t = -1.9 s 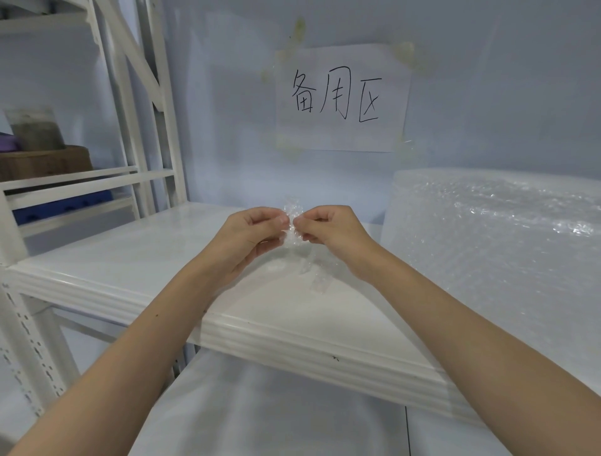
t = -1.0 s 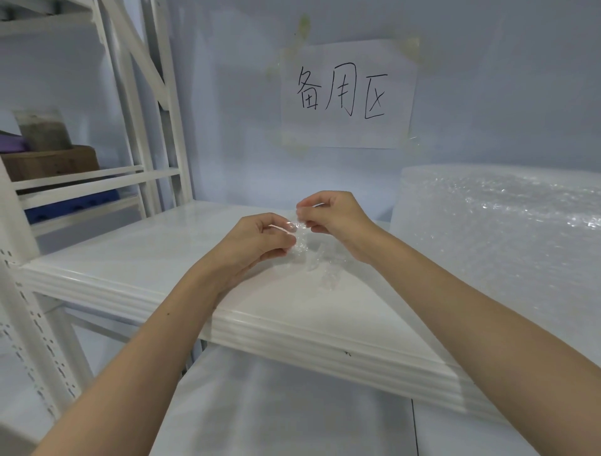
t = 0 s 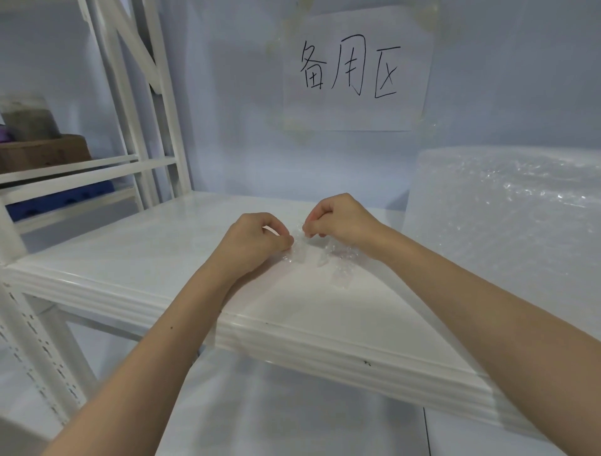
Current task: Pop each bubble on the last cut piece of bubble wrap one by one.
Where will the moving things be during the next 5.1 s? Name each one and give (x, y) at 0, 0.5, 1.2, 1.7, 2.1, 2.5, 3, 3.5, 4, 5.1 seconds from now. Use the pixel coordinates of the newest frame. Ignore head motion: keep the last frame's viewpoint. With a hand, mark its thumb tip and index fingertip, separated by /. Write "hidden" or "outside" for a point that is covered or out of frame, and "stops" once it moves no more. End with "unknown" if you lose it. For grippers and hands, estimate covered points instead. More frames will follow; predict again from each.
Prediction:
small clear bubble wrap piece: (336, 253) (336, 253) (336, 253) (336, 253) (345, 245) (361, 218) (340, 201) (329, 212) (337, 220) (334, 206)
left hand: (291, 238)/(287, 238) (288, 239)/(291, 247) (290, 234)/(288, 245) (277, 228)/(281, 241) (269, 226)/(277, 236) (267, 220)/(276, 229) (349, 202)/(344, 198) (325, 211)/(334, 202) (314, 201)/(331, 190) (325, 212)/(327, 205)
right hand: (306, 228)/(306, 229) (306, 235)/(309, 235) (317, 217)/(317, 229) (326, 248)/(326, 236) (347, 241)/(345, 245) (376, 200)/(370, 206) (340, 196)/(339, 192) (338, 190)/(327, 210) (331, 214)/(324, 214) (331, 208)/(326, 213)

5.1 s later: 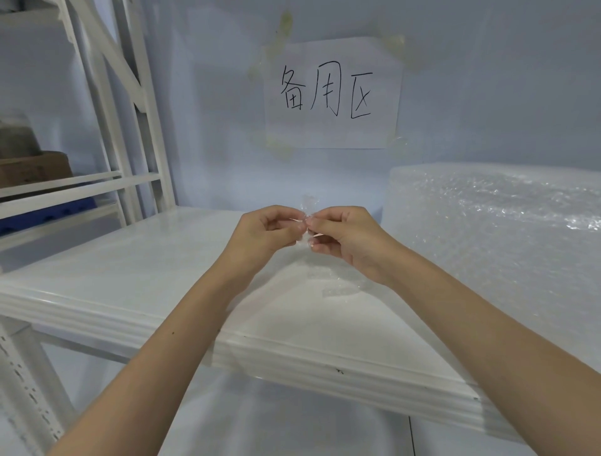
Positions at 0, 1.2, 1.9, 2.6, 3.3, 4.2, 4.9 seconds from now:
small clear bubble wrap piece: (308, 221) (305, 263) (304, 267) (297, 268) stops
small clear bubble wrap piece: (341, 288) (341, 288) (341, 288) (341, 288) (349, 289) (298, 239) (310, 243)
left hand: (302, 227)/(305, 220) (267, 213)/(278, 208) (265, 212)/(277, 208) (266, 212)/(277, 209) (267, 213)/(279, 211) (303, 220)/(317, 222) (301, 221)/(312, 222)
right hand: (308, 223)/(303, 227) (300, 249)/(305, 251) (298, 255)/(309, 261) (298, 249)/(315, 254) (340, 272)/(343, 274) (319, 211)/(313, 210) (312, 219)/(306, 218)

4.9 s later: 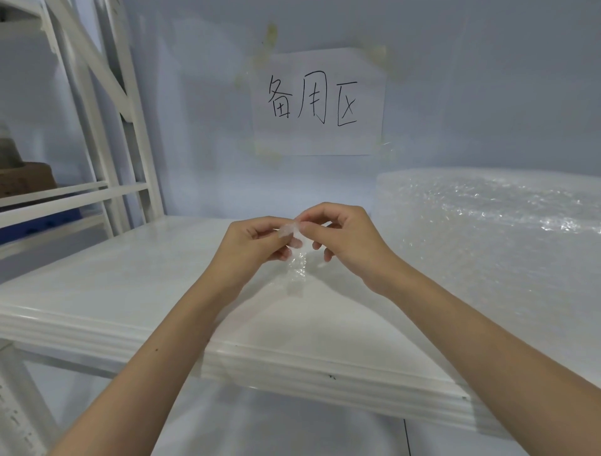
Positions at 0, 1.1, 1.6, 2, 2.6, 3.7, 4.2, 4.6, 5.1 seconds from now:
small clear bubble wrap piece: (297, 252) (295, 253) (297, 255) (299, 259) (307, 244) (314, 272) (305, 271) stops
left hand: (290, 228)/(301, 228) (287, 225)/(297, 230) (292, 230)/(297, 234) (296, 237)/(299, 238) (305, 251)/(306, 254) (263, 226)/(277, 228) stops
right hand: (301, 225)/(295, 226) (293, 248)/(293, 251) (295, 257)/(296, 245) (295, 231)/(298, 227) (313, 221)/(312, 221) (317, 264)/(321, 260) (312, 264)/(317, 265) (306, 262)/(319, 266) (303, 258)/(320, 264)

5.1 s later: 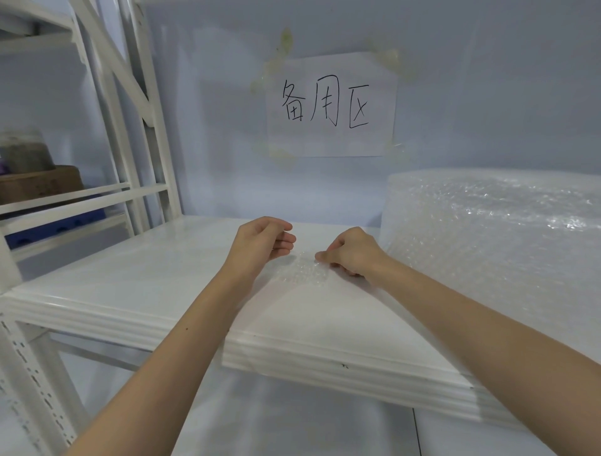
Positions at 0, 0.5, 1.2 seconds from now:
right hand: (315, 256)/(331, 262) (315, 241)/(337, 255) (322, 236)/(328, 254)

